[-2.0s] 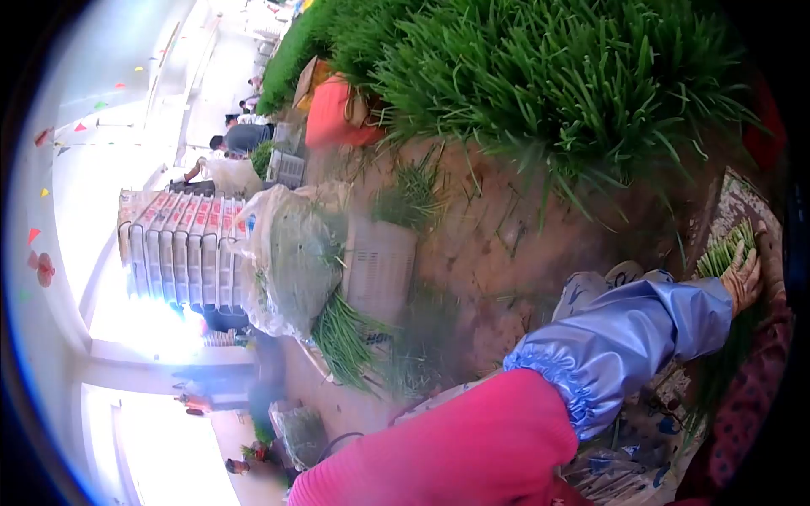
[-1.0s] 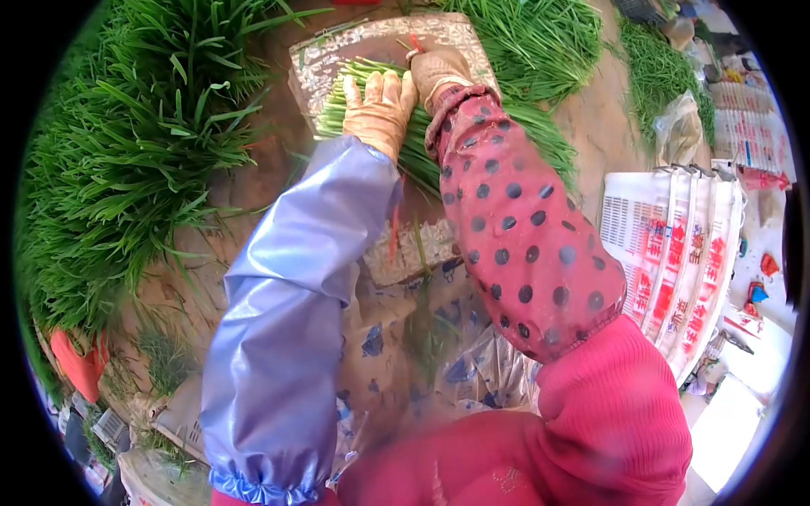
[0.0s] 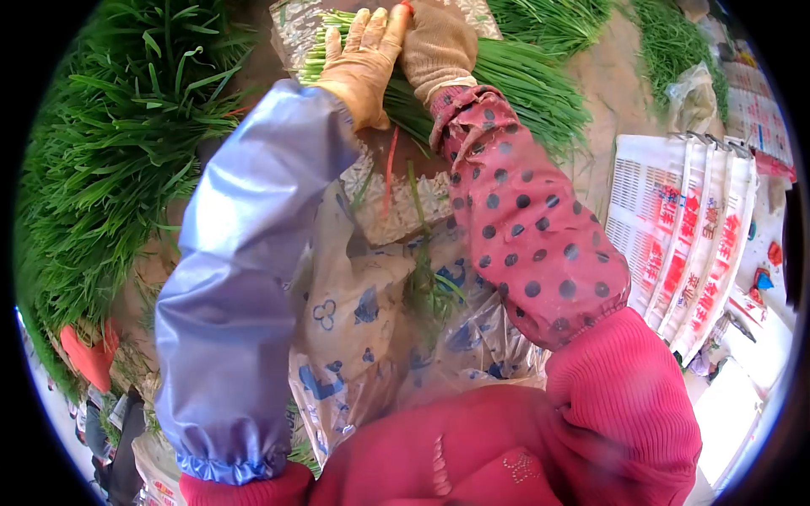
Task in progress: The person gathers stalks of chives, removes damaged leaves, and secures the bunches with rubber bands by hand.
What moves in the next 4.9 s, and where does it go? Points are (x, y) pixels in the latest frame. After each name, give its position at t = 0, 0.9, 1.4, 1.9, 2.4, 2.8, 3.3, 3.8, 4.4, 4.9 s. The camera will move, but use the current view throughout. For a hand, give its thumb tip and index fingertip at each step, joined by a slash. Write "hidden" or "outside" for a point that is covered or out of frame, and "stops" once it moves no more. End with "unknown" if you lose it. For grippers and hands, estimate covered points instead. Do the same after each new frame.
thick bunch of green chives: (443, 83) (479, 75) (459, 68) (445, 75) (454, 66) (453, 65) (431, 73) (437, 78) (476, 78) (411, 89)
red rubber band: (406, 10) (406, 12) (406, 44) (404, 23) (404, 21) (397, 22) (396, 20) (396, 17) (381, 4) (376, 69)
left hand: (373, 107)/(395, 11) (385, 167)/(382, 162) (394, 75)/(397, 79) (401, 43)/(405, 48) (400, 43)/(403, 46) (397, 41)/(398, 44) (396, 37)/(398, 40) (406, 21)/outside (370, 60)/(362, 41) (379, 65)/(379, 55)
right hand: (400, 14)/(408, 21) (404, 11)/(413, 20) (405, 11)/(406, 26) (399, 14)/(404, 25) (401, 17)/(403, 23) (395, 23)/(399, 22) (407, 29)/(391, 25) (403, 17)/(401, 16) (386, 4)/(386, 6) (497, 135)/(496, 63)

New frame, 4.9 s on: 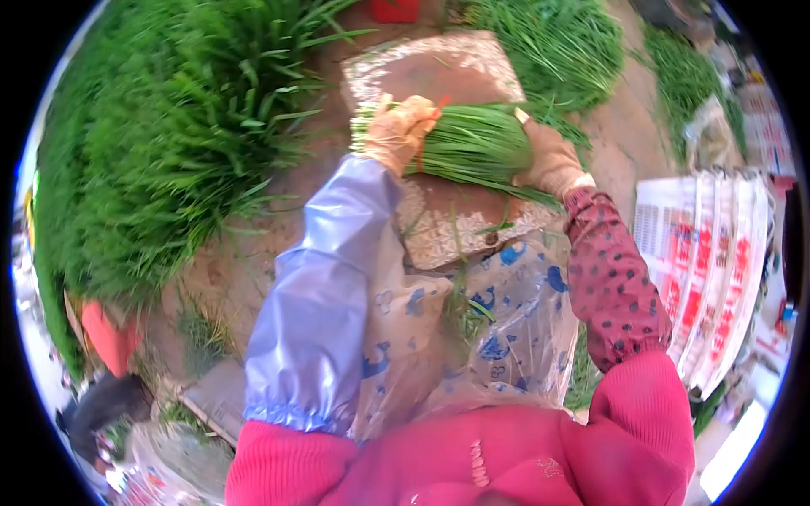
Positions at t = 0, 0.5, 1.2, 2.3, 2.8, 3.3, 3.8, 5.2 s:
thick bunch of green chives: (456, 142) (496, 77) (473, 137) (487, 131) (519, 135) (505, 135) (498, 129) (180, 332)
red rubber band: (430, 124) (441, 109) (434, 137) (438, 153) (443, 142) (448, 130) (448, 130) hidden
left hand: (432, 121)/(432, 113) (431, 88)/(434, 86) (436, 120)/(433, 113) (429, 159)/(412, 101) (478, 183)/(509, 90) (481, 193)/(519, 135) (475, 152)/(510, 89) (192, 329)/(185, 343)
right hand: (522, 180)/(521, 121) (476, 90)/(451, 74) (545, 190)/(535, 170) (444, 214)/(444, 209) (449, 279)/(449, 270) (562, 192)/(557, 192) (521, 206)/(515, 199) (316, 283)/(295, 256)

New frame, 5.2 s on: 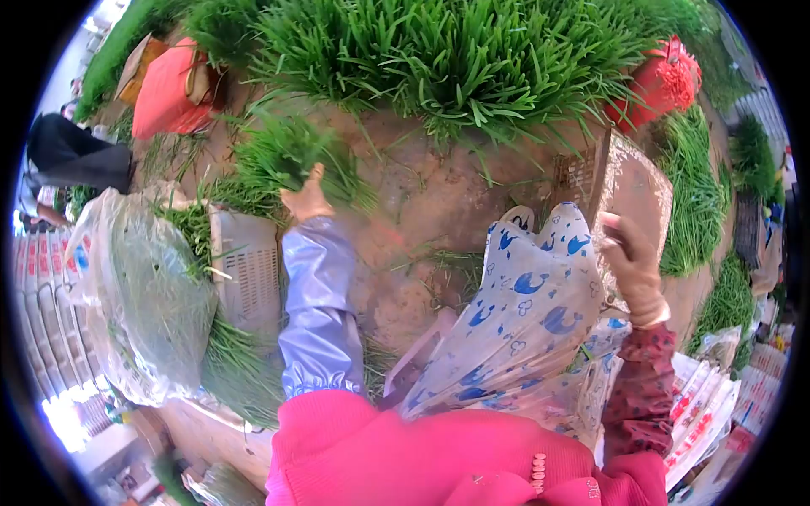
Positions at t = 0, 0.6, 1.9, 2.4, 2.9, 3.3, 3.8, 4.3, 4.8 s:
thick bunch of green chives: (294, 158) (306, 71) hidden hidden hidden hidden hidden hidden hidden
loose handful of green chives: (683, 247) (683, 247) (683, 247) (683, 247) (669, 262) (668, 279) (659, 282) stops
left hand: (314, 169)/(282, 173) (307, 89)/(278, 93) (644, 149)/(671, 124) (625, 233)/(634, 216) stops
right hand: (607, 244)/(608, 220) (636, 341)/(640, 329) (648, 342)/(667, 334) (634, 268)/(649, 253) (632, 239)/(632, 233) (621, 274)/(626, 268) (620, 250)/(625, 237) (616, 253)/(617, 238) (619, 251)/(618, 242)

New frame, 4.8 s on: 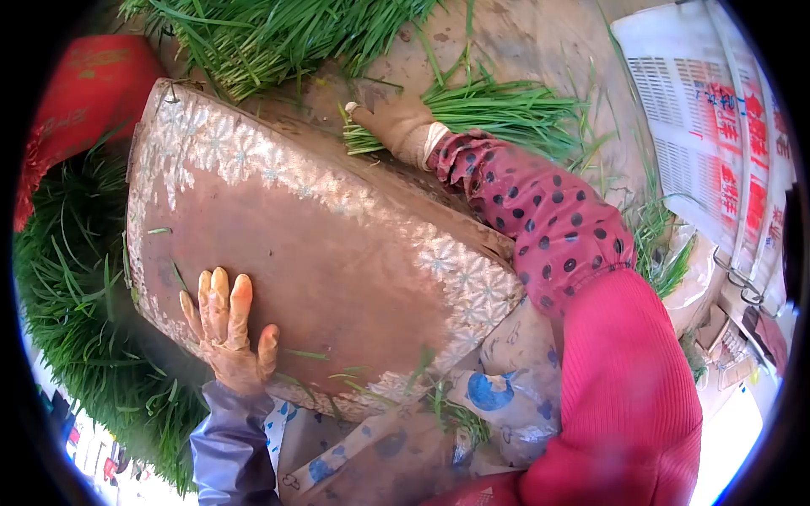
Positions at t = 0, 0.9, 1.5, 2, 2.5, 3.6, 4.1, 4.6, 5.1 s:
loose handful of green chives: (466, 119) (756, 196) hidden hidden outside hidden hidden outside outside

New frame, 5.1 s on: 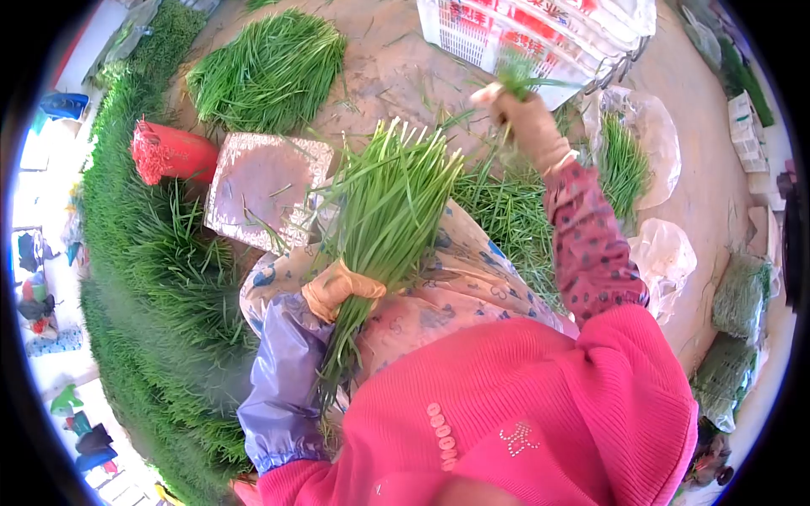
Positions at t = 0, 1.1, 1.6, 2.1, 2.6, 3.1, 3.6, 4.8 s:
loose handful of green chives: (377, 234) (398, 216) (399, 211) (390, 205) (406, 200) (404, 199) (384, 189) (363, 190)
left hand: (377, 291)/(393, 271) (375, 261)/(378, 201) (346, 243)/(375, 185) (340, 230)/(383, 183) (343, 234)/(377, 193) (374, 235)/(365, 189) (356, 233)/(348, 193) (354, 245)/(354, 218)
right hand: (492, 92)/(484, 101) (452, 147)/(447, 135) (574, 107)/(564, 103) (446, 168)/(449, 154) (497, 130)/(513, 121) (487, 125)/(473, 94) (438, 104)/(425, 91) (459, 123)/(455, 92)

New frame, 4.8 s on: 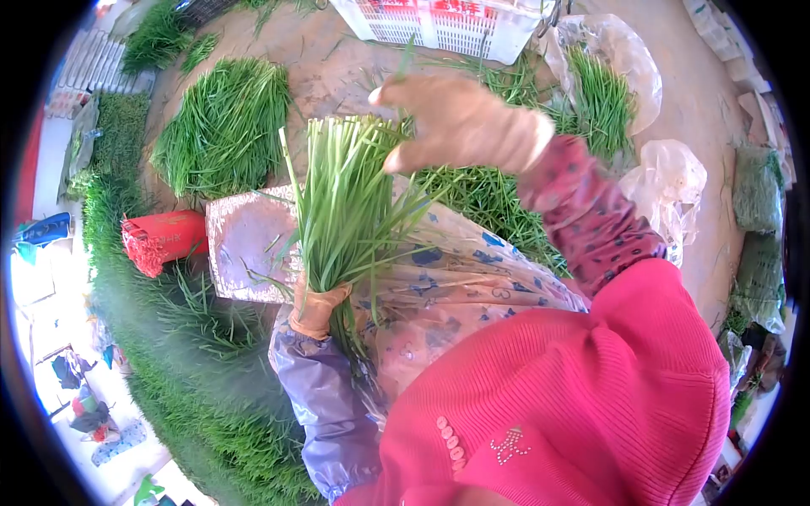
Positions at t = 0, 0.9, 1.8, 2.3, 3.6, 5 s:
loose handful of green chives: (339, 228) (361, 237) (362, 243) (374, 240) (347, 248) (317, 245)
left hand: (349, 285)/(340, 258) (361, 307)/(359, 273) (366, 295)/(363, 254) (370, 309)/(367, 263) (356, 308)/(348, 280) (336, 314)/(324, 289)
right hand: (398, 138)/(385, 102) (404, 115)/(380, 105) (358, 141)/(344, 129) (372, 120)/(367, 114) (397, 162)/(359, 144) (416, 60)/(414, 47)

